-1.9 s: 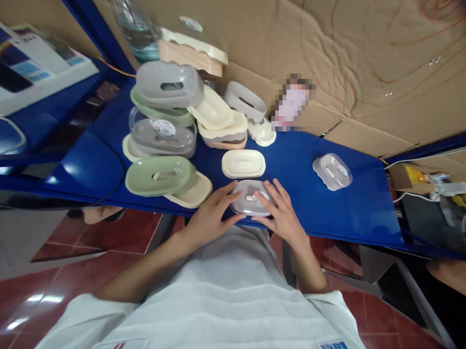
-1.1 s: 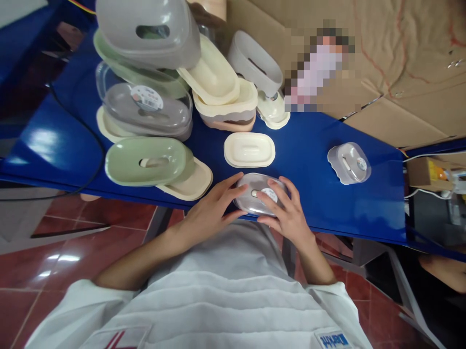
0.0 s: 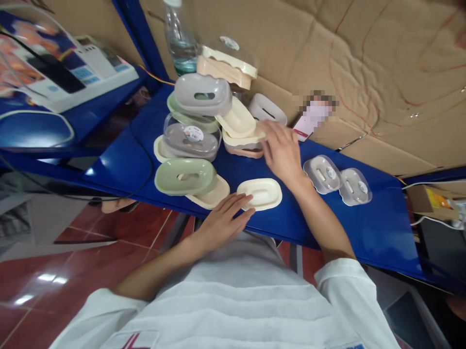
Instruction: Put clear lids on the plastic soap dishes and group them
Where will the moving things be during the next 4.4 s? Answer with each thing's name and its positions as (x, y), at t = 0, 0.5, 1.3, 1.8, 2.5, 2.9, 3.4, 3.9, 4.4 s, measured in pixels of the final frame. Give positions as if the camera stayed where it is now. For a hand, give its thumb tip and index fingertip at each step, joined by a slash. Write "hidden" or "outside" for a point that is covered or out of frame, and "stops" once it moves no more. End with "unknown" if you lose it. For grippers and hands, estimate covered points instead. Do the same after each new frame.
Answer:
gray slotted soap dish: (268, 111) (278, 173) (267, 194) (264, 196) (264, 196) (264, 196) (264, 196) (260, 196) (262, 200)
clear lid with sticker: (192, 134) (192, 134) (192, 134) (192, 134) (187, 136) (246, 163) (272, 190) (264, 193) (266, 197)
green slotted soap dish: (185, 176) (185, 176) (186, 175) (203, 182) (200, 188) (193, 180) stops
left hand: (243, 215)/(255, 210) (243, 216)/(254, 207) (199, 205)/(205, 191) (203, 205)/(207, 194) (211, 211)/(204, 200) (206, 201)/(200, 188) (209, 200)/(211, 183) (210, 201)/(206, 182) (249, 219)/(258, 204)
right hand: (265, 139)/(258, 121) (285, 197)/(280, 182) (273, 217)/(273, 197) (236, 173)/(214, 161) (199, 158)/(185, 133) (259, 191)/(251, 173) (283, 211)/(274, 201) (270, 213)/(257, 204) (271, 221)/(259, 212)

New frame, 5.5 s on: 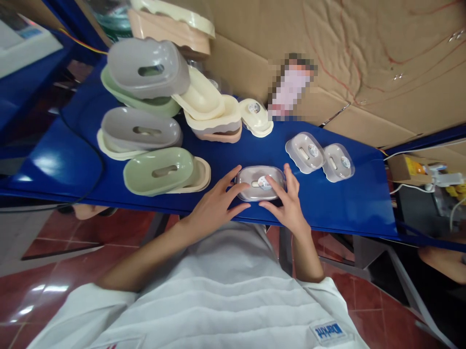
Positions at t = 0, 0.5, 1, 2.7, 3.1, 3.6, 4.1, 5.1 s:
gray slotted soap dish: (260, 183) (256, 189) (257, 191) (315, 154) stops
clear lid with sticker: (261, 181) (257, 187) (257, 189) (316, 151) stops
green slotted soap dish: (159, 172) (159, 172) (159, 172) (159, 172) (161, 171) (179, 168) (233, 168) (226, 184)
cream soap dish base: (197, 175) (197, 175) (197, 175) (197, 175) (185, 188) (189, 190) (214, 186) hidden
right hand: (260, 202)/(266, 177) (259, 207)/(267, 177) (256, 212)/(264, 186) (225, 125)/(217, 108) (195, 176)/(180, 157) (203, 182)/(193, 174) (244, 190)/(242, 183) (256, 129)/(261, 116)

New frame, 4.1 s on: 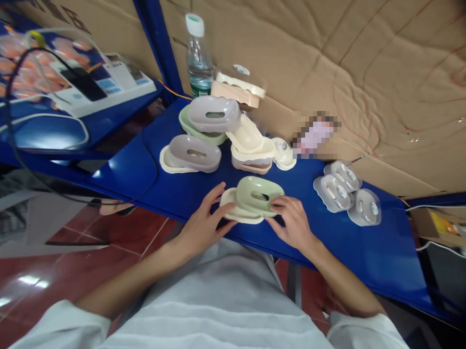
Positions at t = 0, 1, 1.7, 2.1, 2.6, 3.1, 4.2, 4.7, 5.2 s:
green slotted soap dish: (260, 195) (252, 206) (255, 223) (257, 222) (307, 209) (323, 200) (314, 201) stops
clear lid with sticker: (283, 152) (283, 154) (253, 219) (255, 218) (305, 205) (318, 195) stops
gray slotted soap dish: (194, 153) (194, 153) (194, 153) (194, 153) (194, 153) (201, 164) (257, 192) (247, 202) (248, 204)
cream soap dish base: (170, 163) (170, 163) (170, 163) (170, 163) (170, 163) (174, 166) (233, 206) hidden hidden
left hand: (231, 217)/(235, 204) (237, 222)/(243, 201) (240, 238)/(241, 203) (241, 239)/(240, 203) (227, 209)/(233, 191) (206, 182)/(212, 176) (232, 217)/(234, 189) (235, 216)/(241, 205) (235, 218)/(242, 200)
right hand: (267, 217)/(266, 209) (284, 164)/(289, 154) (261, 250)/(254, 238) (257, 247)/(252, 229) (301, 228)/(305, 211) (299, 212)/(301, 193) (272, 212)/(266, 205) (267, 207)/(260, 195) (247, 112)/(253, 87)

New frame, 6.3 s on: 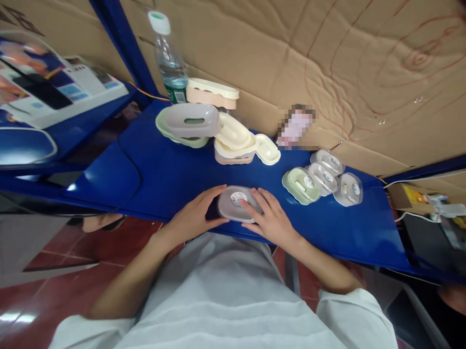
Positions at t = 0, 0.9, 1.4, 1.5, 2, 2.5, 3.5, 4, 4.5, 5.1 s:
green slotted soap dish: (301, 185) (301, 185) (301, 185) (301, 185) (320, 203) (399, 254) (377, 227) (370, 218) (366, 214) (366, 214)
clear lid with sticker: (304, 183) (304, 183) (304, 183) (304, 183) (322, 204) (399, 252) (380, 227) (372, 216) (368, 212) (368, 212)
gray slotted soap dish: (239, 205) (245, 204) (250, 196) (259, 192) (290, 203) (371, 234) (345, 192) stops
clear lid with sticker: (239, 201) (246, 200) (251, 194) (259, 190) (293, 201) (374, 232) (346, 190) stops
left hand: (229, 217)/(228, 187) (230, 217)/(233, 191) (229, 215)/(233, 189) (229, 214)/(233, 190) (228, 214)/(233, 192) (230, 214)/(234, 198) (228, 212)/(234, 202) stops
right hand: (245, 222)/(241, 199) (249, 225)/(251, 197) (254, 217)/(259, 191) (261, 211)/(269, 187) (293, 224)/(303, 203) (368, 245)/(385, 239) unknown

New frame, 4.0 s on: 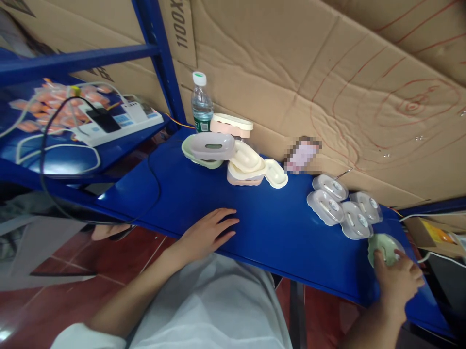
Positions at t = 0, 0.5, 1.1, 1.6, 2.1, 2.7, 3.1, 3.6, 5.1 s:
green slotted soap dish: (385, 252) (378, 246) stops
gray slotted soap dish: (212, 146) (212, 146) (212, 146) (212, 146) (212, 146) (212, 146) (212, 146) (215, 146) (232, 207)
left hand: (233, 232)/(240, 223) (233, 231)/(240, 222) (233, 232)/(240, 223) (233, 232)/(239, 223) (233, 232)/(239, 223) (233, 231)/(239, 223) (232, 231)/(239, 221) (214, 168)/(213, 149) (220, 154)/(222, 147)
right hand: (377, 248)/(395, 245) (355, 255)/(353, 250) (289, 238)/(285, 238) (281, 239)/(277, 239) (280, 239)/(277, 238) (280, 238)/(277, 237) (280, 238)/(277, 236) (281, 240)/(277, 236) (229, 137)/(227, 121)

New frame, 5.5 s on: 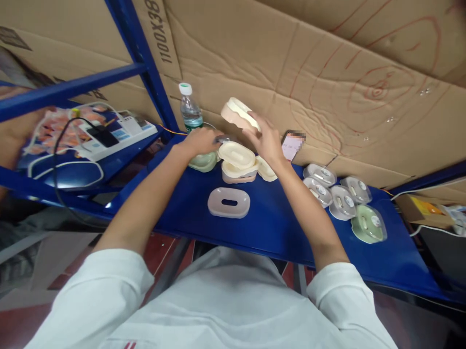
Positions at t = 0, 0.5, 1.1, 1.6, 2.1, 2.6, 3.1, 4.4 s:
gray slotted soap dish: (229, 203) (229, 203) (229, 203) (250, 197) (261, 202) (268, 193) (251, 209) (249, 208)
pink soap dish with cream base: (240, 115) (235, 130) (228, 138) stops
clear lid with sticker: (221, 140) (205, 123) (187, 192) (201, 195) (202, 194) (202, 194) (202, 194) (250, 205)
cream soap dish base: (237, 155) (237, 155) (237, 155) (237, 155) (236, 156) (248, 220) hidden hidden
left hand: (221, 146)/(223, 138) (198, 144)/(196, 124) (181, 209)/(181, 195) (201, 210)/(209, 203) (223, 158)/(228, 155) (230, 229)/(242, 223) (237, 219)/(245, 210) (244, 217)/(248, 204)
right hand: (243, 131)/(244, 115) (238, 140)/(239, 128) (231, 210)/(230, 196) (257, 213)/(254, 204) (263, 221)/(263, 208) (274, 206)/(271, 199) (260, 224)/(253, 214) (263, 226)/(258, 202)

